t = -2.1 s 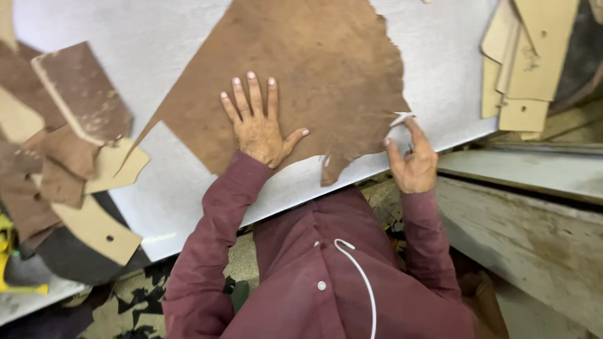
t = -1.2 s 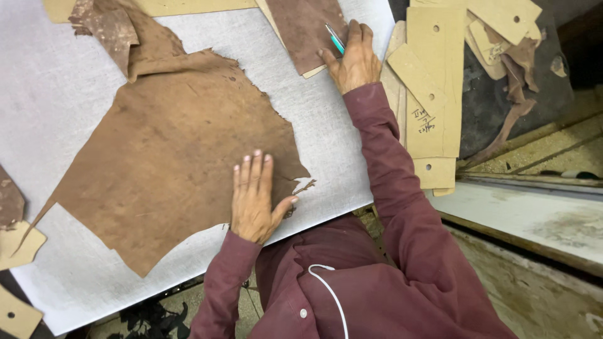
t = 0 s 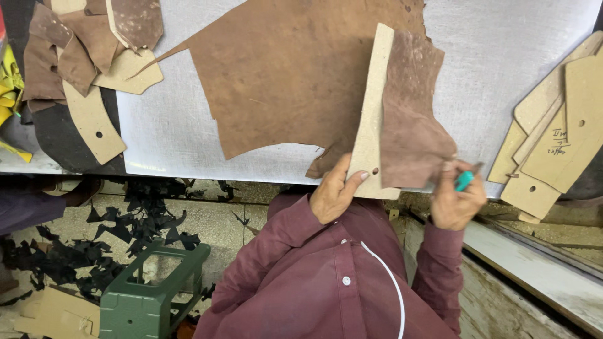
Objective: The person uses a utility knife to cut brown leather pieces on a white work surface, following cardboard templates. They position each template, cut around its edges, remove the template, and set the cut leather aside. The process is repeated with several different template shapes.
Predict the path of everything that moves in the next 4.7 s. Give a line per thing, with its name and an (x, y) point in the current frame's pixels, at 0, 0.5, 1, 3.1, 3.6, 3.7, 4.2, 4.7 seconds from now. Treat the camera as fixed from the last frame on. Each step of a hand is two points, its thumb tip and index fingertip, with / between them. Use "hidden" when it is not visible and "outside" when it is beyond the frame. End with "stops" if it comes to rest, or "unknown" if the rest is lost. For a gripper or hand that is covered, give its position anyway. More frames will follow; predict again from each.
large brown leather hide: (297, 75) (297, 75) (297, 75) hidden hidden hidden (313, 83) (313, 83)
teal utility knife: (466, 179) (504, 158) (431, 95) hidden hidden hidden (334, 10) (358, 52)
rectangular cardboard template with hole: (374, 118) (363, 136) (326, 116) (268, 48) (270, 57) (271, 55) (271, 54) (276, 40)
dark brown speckled leather piece: (413, 113) (487, 120) stops
left hand: (365, 174)/(367, 158) (301, 173)/(312, 160) (253, 148)/(244, 118) (227, 114)/(194, 54) (227, 122)/(196, 61) (228, 123)/(197, 63) (231, 120)/(196, 59) (231, 114)/(220, 100)
right hand: (452, 168)/(447, 170) (484, 140)/(497, 129) (398, 103)/(404, 90) unknown

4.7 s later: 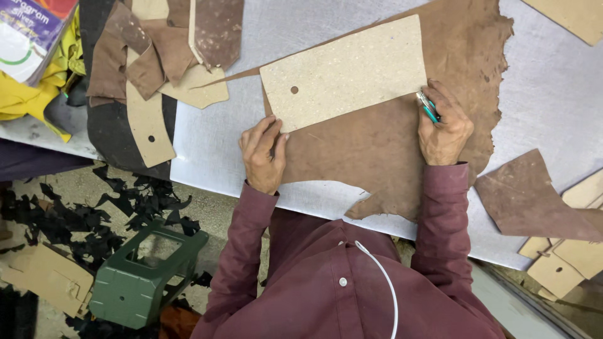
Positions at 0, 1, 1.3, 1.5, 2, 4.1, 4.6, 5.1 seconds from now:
teal utility knife: (429, 108) (419, 113) (422, 107) (422, 105) (401, 146) (381, 214) (385, 204) (382, 195)
rectangular cardboard template with hole: (344, 73) (344, 74) (342, 74) (342, 75) (338, 84) (358, 78) stops
right hand: (422, 100)/(425, 90) (424, 109)/(420, 90) (423, 100)/(423, 88) (423, 97)/(425, 88) (410, 137)/(420, 122) (376, 212)/(388, 204) (377, 206)/(387, 197) (379, 206)/(385, 193)

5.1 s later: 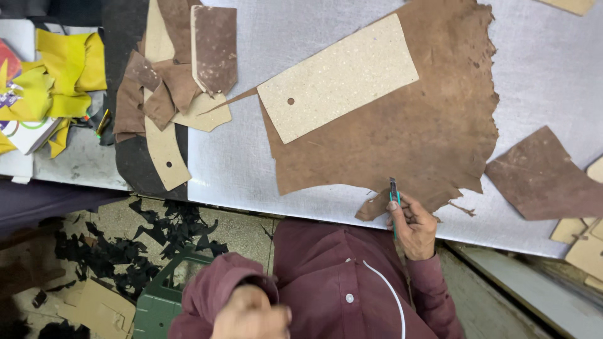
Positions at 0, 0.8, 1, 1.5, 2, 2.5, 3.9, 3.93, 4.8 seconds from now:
teal utility knife: (394, 193) (346, 177) (333, 173) (300, 162) (332, 144) (431, 97) (422, 97) (423, 98) (458, 199)
right hand: (392, 204)/(397, 191) (287, 130)/(285, 124) (284, 139)/(281, 125) (312, 185)/(303, 158) (314, 164)/(301, 147) (407, 114)/(390, 104) (430, 117)/(428, 94) (430, 119)/(428, 96) (452, 187)/(482, 183)

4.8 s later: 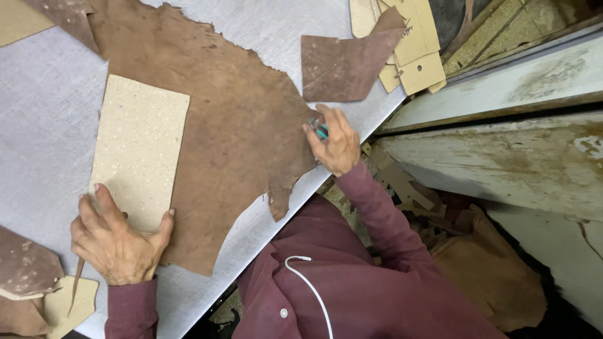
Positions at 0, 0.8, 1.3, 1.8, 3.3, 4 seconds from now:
teal utility knife: (319, 130) (324, 97) (326, 86) (331, 82) (176, 252) (218, 132)
rectangular cardboard template with hole: (139, 153) (35, 142) stops
dark brown speckled leather piece: (349, 64) (349, 64) (349, 64) (349, 64) (138, 199) (144, 185)
rectangular brown leather piece: hidden hidden hidden (153, 135) (107, 183) (108, 179)
left hand: (169, 214)/(100, 193) (164, 190)/(129, 182) (152, 193)/(93, 194) (142, 185)/(123, 190) (104, 255)/(109, 250) (121, 238)/(108, 248)
right hand: (308, 127)/(318, 105) (314, 95)/(321, 80) (318, 88)/(326, 77) (328, 89)/(332, 75) (174, 237)/(150, 229) (201, 137)/(209, 128)

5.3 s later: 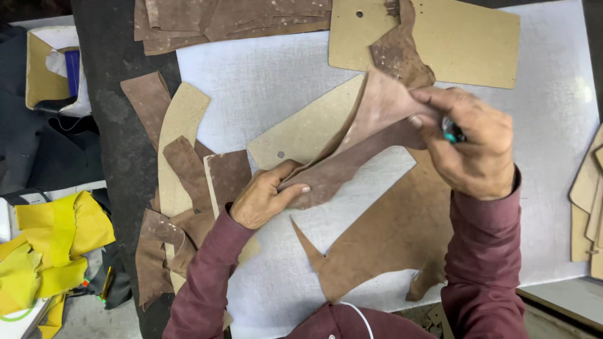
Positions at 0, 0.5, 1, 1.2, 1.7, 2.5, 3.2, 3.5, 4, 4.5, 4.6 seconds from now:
teal utility knife: (451, 132) (399, 67) (360, 17) (360, 126) (359, 229) (377, 259) (421, 237) (380, 192) (406, 116) (417, 144) (421, 152)
dark brown speckled leather piece: (367, 141) (337, 67) (298, 22) (298, 20) (294, 20) (293, 17) (321, 5) (352, 187) (284, 121) (254, 6) (254, 6)
rectangular brown leather piece: (344, 132) (293, 55) (304, 59) (307, 56) (301, 57) (297, 49) (296, 63) (296, 70) (295, 86) hidden hidden
left hand: (303, 188)/(296, 178) (299, 124)/(301, 105) (287, 39)/(289, 32) (285, 38)/(285, 28) (281, 72)/(275, 61) (280, 53)/(253, 53) outside/(294, 5) (345, 194)/(383, 181) (201, 90)/(190, 56) (146, 5)/outside (192, 90)/(188, 81)

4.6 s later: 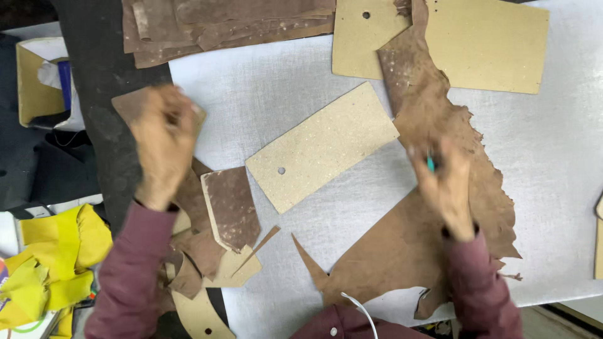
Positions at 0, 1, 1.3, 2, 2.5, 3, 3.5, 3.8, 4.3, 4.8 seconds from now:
large brown leather hide: (438, 217) (438, 217) (438, 217) (438, 217) (438, 217) (438, 217) (438, 217) (438, 217) (438, 217) (455, 212)
teal utility knife: (431, 163) (412, 297) (449, 319) (452, 309) outside outside outside outside (500, 324) (479, 280)
rectangular cardboard template with hole: (322, 147) (352, 221) (422, 258) (442, 256) (458, 295) outside outside hidden hidden hidden
left hand: (186, 102)/(181, 92) (313, 248)/(310, 237) (373, 302)/(367, 277) outside outside unknown
right hand: (413, 148)/(422, 138) (399, 289)/(395, 269) (433, 309)/(427, 289) (439, 303)/(436, 288) outside/(433, 326) outside outside outside (489, 306)/(496, 296) (470, 280)/(481, 256)

